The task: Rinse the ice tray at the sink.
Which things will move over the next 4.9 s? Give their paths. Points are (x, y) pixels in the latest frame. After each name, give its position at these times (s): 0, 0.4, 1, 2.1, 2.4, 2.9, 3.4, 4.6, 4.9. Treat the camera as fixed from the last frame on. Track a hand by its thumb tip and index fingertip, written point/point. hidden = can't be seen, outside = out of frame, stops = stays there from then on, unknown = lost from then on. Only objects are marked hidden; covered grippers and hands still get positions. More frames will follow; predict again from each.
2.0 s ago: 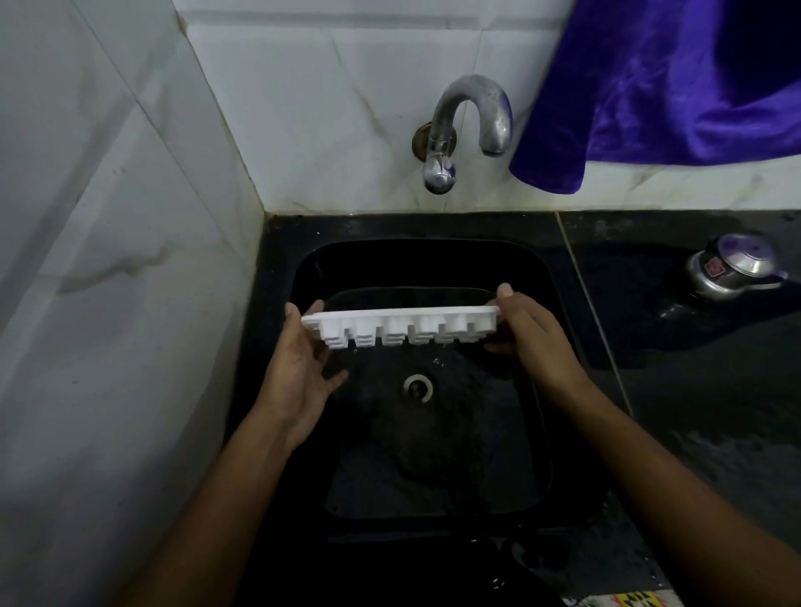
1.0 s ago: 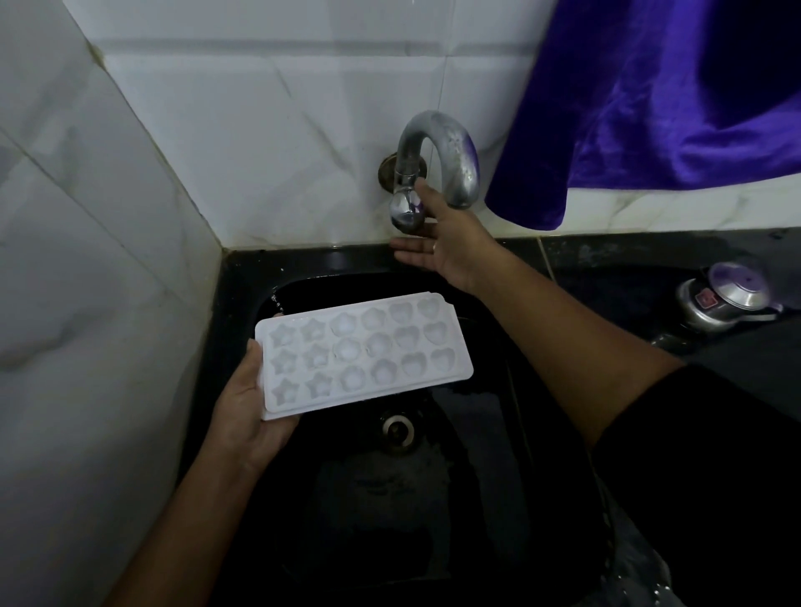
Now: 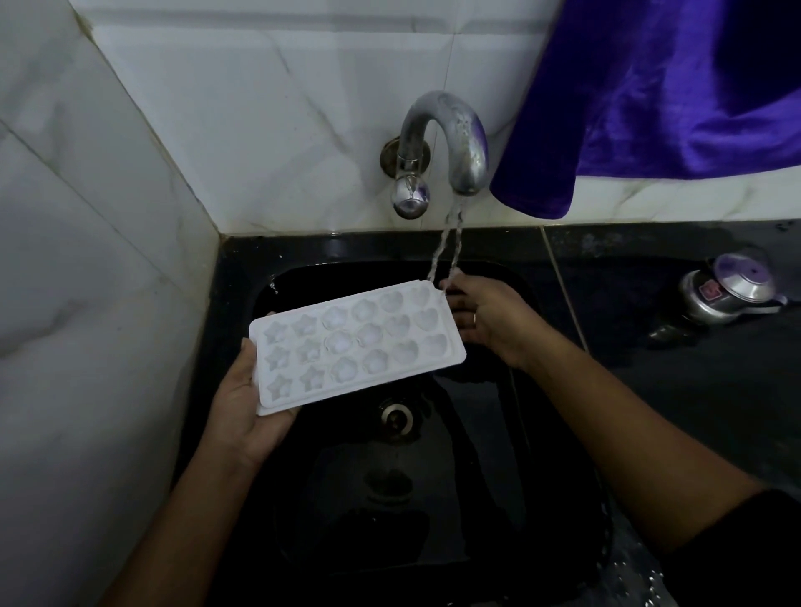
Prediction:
white ice cube tray: (357, 345) (365, 341) (359, 336) (357, 328) (352, 329) (345, 317) (383, 322) (442, 311) (467, 302)
left hand: (253, 336)/(286, 319) (260, 328)/(302, 319) (259, 329)/(300, 319) (257, 329)/(295, 309) (251, 328)/(291, 310) (251, 316)/(287, 299) (294, 307)/(335, 297) (344, 289)/(387, 280) (368, 282)/(405, 276)
right hand: (450, 273)/(433, 291) (453, 306)/(436, 309) (451, 298)/(435, 295) (439, 263)/(433, 284) (440, 271)/(428, 285) (420, 342)/(424, 287) (426, 348)/(437, 282) (423, 402)/(425, 317) (425, 393)/(426, 307)

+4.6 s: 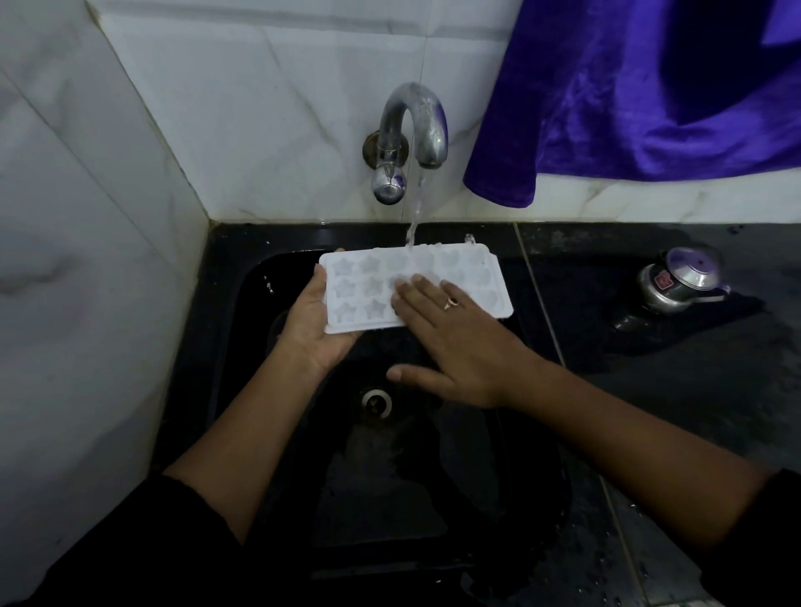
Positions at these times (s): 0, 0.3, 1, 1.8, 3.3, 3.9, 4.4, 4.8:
white ice cube tray: (416, 287) (439, 281) (472, 285) (457, 289) (385, 325) (379, 325) (373, 318) (378, 310)
left hand: (326, 265)/(365, 256) (348, 259)/(383, 257) (380, 264)/(418, 265) (360, 272)/(402, 270) (306, 293)/(341, 289) (306, 295)/(329, 286) (300, 288)/(326, 279) (308, 282)/(332, 278)
right hand: (394, 362)/(399, 290) (395, 353)/(399, 281) (411, 338)/(401, 284) (391, 320)/(377, 277) (419, 303)/(416, 286) (394, 310)/(401, 291) (403, 301)/(427, 280) (397, 332)/(419, 316)

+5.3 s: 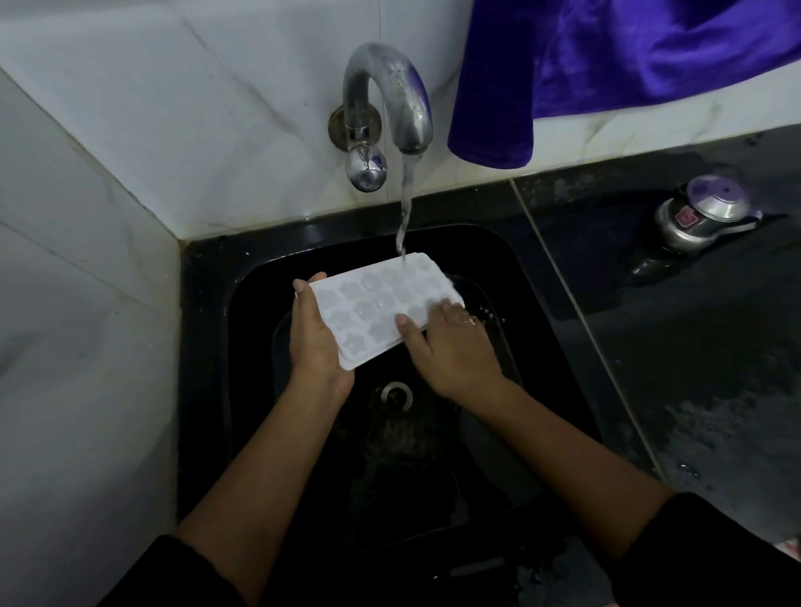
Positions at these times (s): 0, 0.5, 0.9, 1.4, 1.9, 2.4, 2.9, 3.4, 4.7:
white ice cube tray: (386, 307) (406, 290) (417, 295) (404, 296) (415, 308) (419, 304) (435, 318) (428, 318) (410, 311)
left hand: (302, 282)/(331, 278) (328, 269)/(355, 262) (346, 266)/(373, 264) (325, 270)/(354, 265) (345, 275)/(373, 272) (346, 272)/(376, 269) (362, 281)/(392, 277) (352, 285)/(384, 277) (353, 282)/(374, 275)
right hand: (396, 325)/(429, 305) (412, 354)/(401, 325) (440, 344)/(429, 319) (416, 349)/(410, 316) (421, 335)/(416, 306) (418, 332)/(409, 302) (406, 329)/(396, 301) (424, 318)/(416, 291) (374, 298)/(395, 282)

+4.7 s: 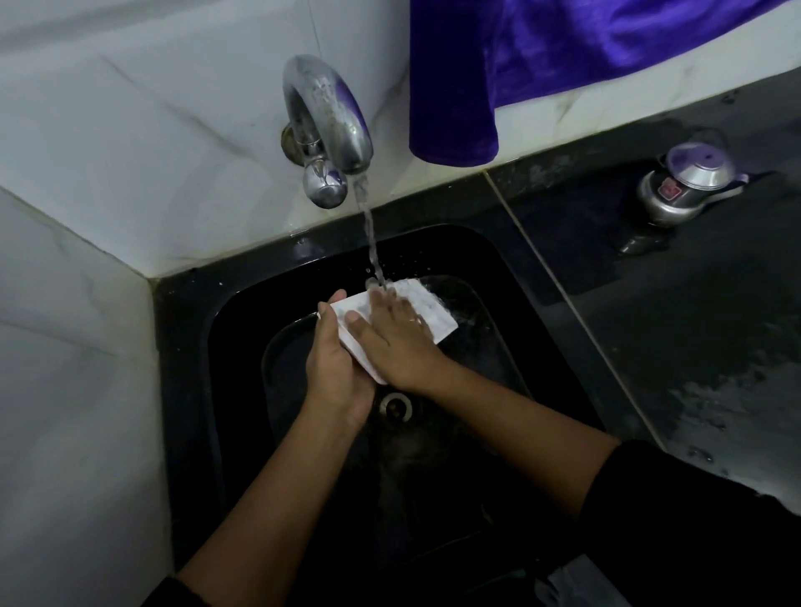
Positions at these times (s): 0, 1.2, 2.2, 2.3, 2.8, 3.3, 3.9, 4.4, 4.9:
white ice cube tray: (393, 325) (398, 322) (395, 328) (403, 330) (374, 323) (378, 322) (374, 326) (396, 331) (422, 325)
left hand: (329, 304)/(351, 293) (333, 300)/(358, 292) (325, 306)/(352, 294) (332, 311)/(358, 300) (304, 305)/(330, 292) (309, 303)/(336, 292) (290, 313)/(324, 296) (307, 293)/(337, 305) (447, 318)/(402, 279)
right hand: (354, 317)/(376, 295) (374, 298)/(401, 279) (375, 309)/(397, 284) (384, 301)/(415, 285) (354, 342)/(390, 316) (385, 321)/(423, 313) (351, 312)/(378, 281) (468, 270)/(438, 297) (508, 283)/(470, 307)

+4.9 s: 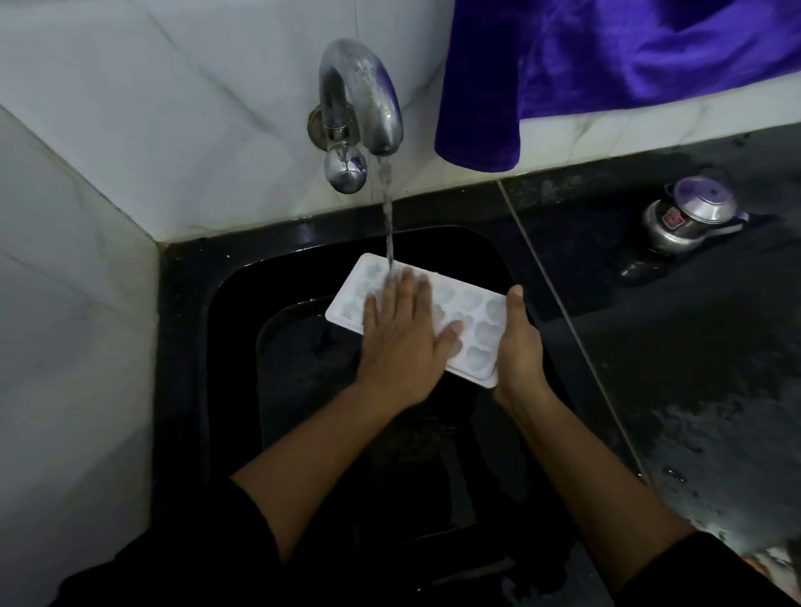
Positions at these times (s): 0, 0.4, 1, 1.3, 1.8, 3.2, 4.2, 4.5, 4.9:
white ice cube tray: (422, 318) (415, 323) (432, 307) (433, 308) (418, 303) (333, 324) (350, 339) (349, 335) (360, 336)
left hand: (447, 313)/(407, 271) (422, 299)/(379, 264) (433, 326)/(387, 288) (422, 323)/(381, 289) (442, 333)/(395, 287) (264, 338)/(275, 346) (267, 335)/(282, 336) (277, 323)/(299, 316) (341, 336)/(354, 331)
right hand: (510, 287)/(471, 306) (505, 285)/(466, 305) (522, 282)/(481, 300) (522, 279)/(481, 296) (509, 276)/(469, 293) (403, 289)/(391, 286) (395, 260)/(386, 299) (406, 291)/(390, 318) (406, 324)/(398, 350)

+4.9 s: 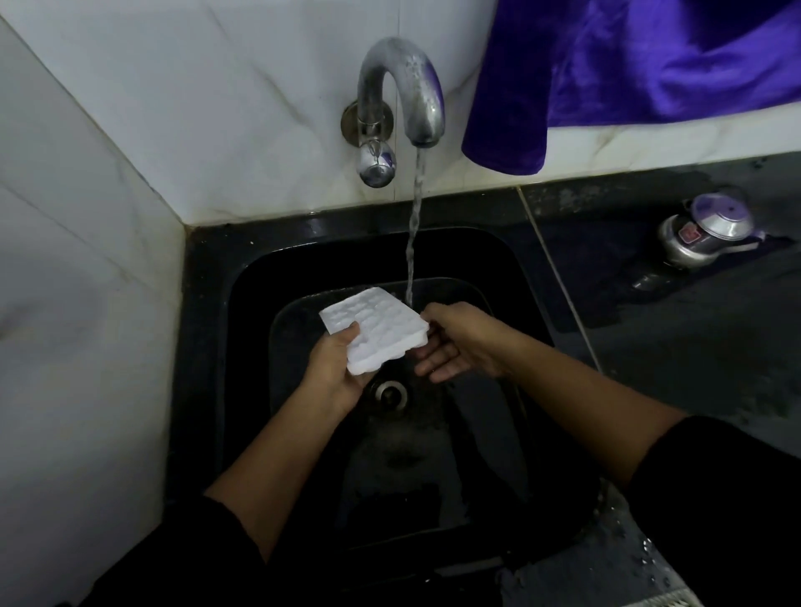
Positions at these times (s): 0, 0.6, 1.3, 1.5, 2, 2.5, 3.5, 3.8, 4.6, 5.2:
white ice cube tray: (376, 328) (379, 326) (378, 325) (396, 323) (390, 327) (393, 329) (374, 331) (396, 326) (436, 299) (444, 312)
left hand: (357, 326)/(370, 323) (363, 329)/(378, 328) (364, 327)/(380, 324) (371, 323)/(392, 320) (369, 327)/(389, 327) (375, 330)/(397, 332) (363, 330)/(374, 320) (384, 324)/(388, 309) (398, 305)/(415, 297) (403, 295)/(405, 302)
right hand: (422, 318)/(412, 343) (414, 314)/(407, 332) (410, 311)/(408, 331) (418, 319)/(416, 327) (413, 315)/(414, 334) (412, 301)/(412, 317) (403, 314)/(403, 331) (417, 281)/(410, 305) (458, 301)/(445, 302) (474, 299)/(463, 302)

